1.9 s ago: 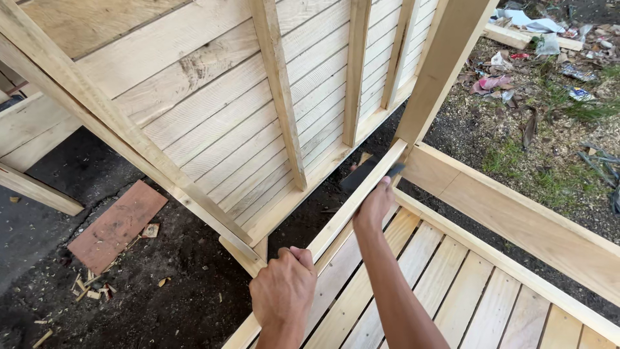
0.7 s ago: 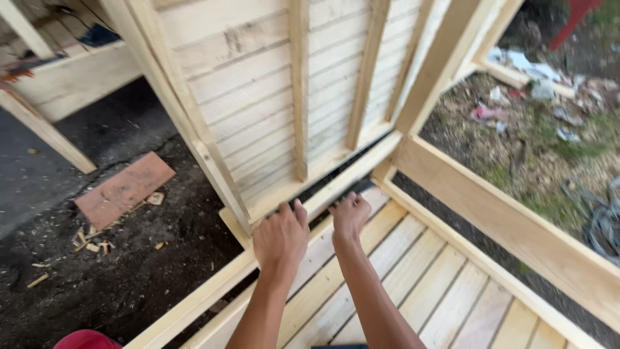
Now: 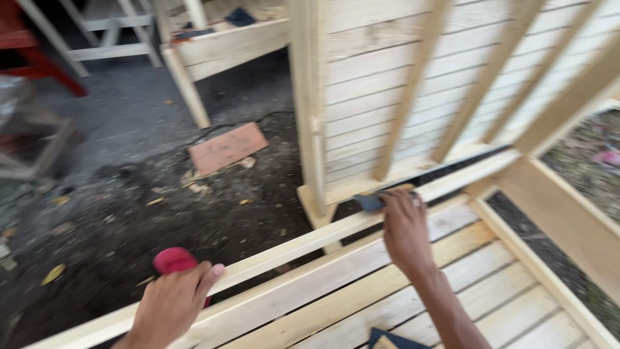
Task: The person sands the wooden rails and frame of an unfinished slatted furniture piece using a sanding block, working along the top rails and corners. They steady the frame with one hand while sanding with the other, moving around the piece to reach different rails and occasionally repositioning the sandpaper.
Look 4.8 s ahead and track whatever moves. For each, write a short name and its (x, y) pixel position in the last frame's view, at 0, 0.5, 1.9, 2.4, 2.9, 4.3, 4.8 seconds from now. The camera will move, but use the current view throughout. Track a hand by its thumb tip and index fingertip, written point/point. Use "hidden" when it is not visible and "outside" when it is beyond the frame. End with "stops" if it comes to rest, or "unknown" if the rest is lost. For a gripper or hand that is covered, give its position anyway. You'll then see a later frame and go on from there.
dark folded sandpaper piece: (376, 201) (311, 223) (319, 209) (297, 213) (31, 348) hidden outside
left hand: (218, 275)/(203, 280) (184, 295)/(178, 277) (202, 290)/(183, 266) (201, 276)/(201, 259) (31, 302)/(58, 278) (137, 299)/(134, 295) outside
right hand: (388, 212)/(383, 196) (334, 237)/(320, 213) (311, 210)/(331, 211) (298, 217)/(298, 214) outside/(14, 321) (247, 270)/(267, 236) (245, 273)/(266, 236)

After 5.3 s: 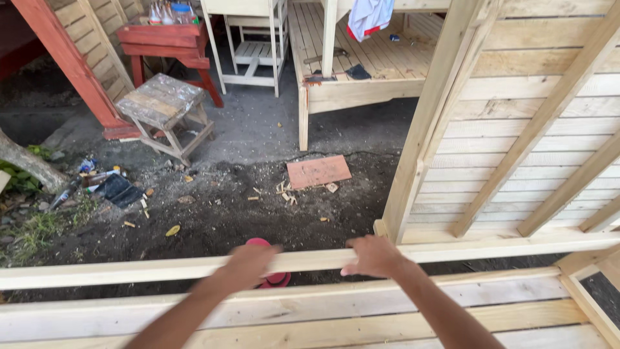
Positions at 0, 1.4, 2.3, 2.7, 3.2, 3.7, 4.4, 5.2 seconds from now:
dark folded sandpaper piece: hidden hidden (109, 273) (205, 265) (320, 256) (259, 262) (178, 271) (80, 282)
left hand: (269, 263)/(266, 265) (313, 271)/(319, 250) (115, 282)/(122, 259) (286, 265)/(284, 264) (313, 262)/(316, 255) (252, 273)/(255, 264) (165, 283)/(174, 269) (93, 285)/(102, 271)
right hand: (345, 273)/(356, 252) (372, 271)/(383, 252) (371, 272)/(387, 256) (371, 271)/(384, 254) (380, 270)/(388, 252) (278, 288)/(283, 256) (383, 276)/(377, 269) (371, 248)/(367, 241)

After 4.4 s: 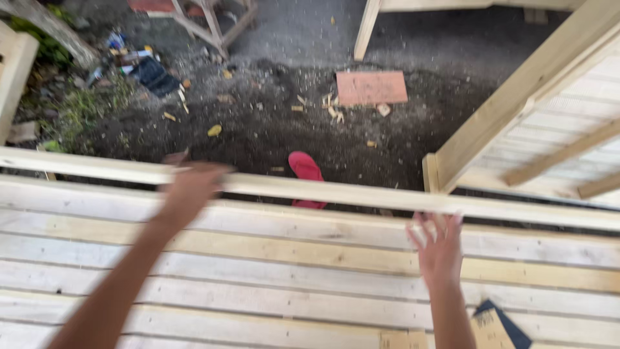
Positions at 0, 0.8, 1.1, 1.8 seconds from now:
dark folded sandpaper piece: (238, 177) (139, 171) hidden hidden
left hand: (222, 186)/(231, 174) (152, 177)/(159, 163) (287, 196)/(296, 175) (196, 181)/(210, 164)
right hand: (452, 220)/(440, 210) (451, 191)/(440, 181) (453, 192)/(441, 181) (456, 194)/(438, 182)

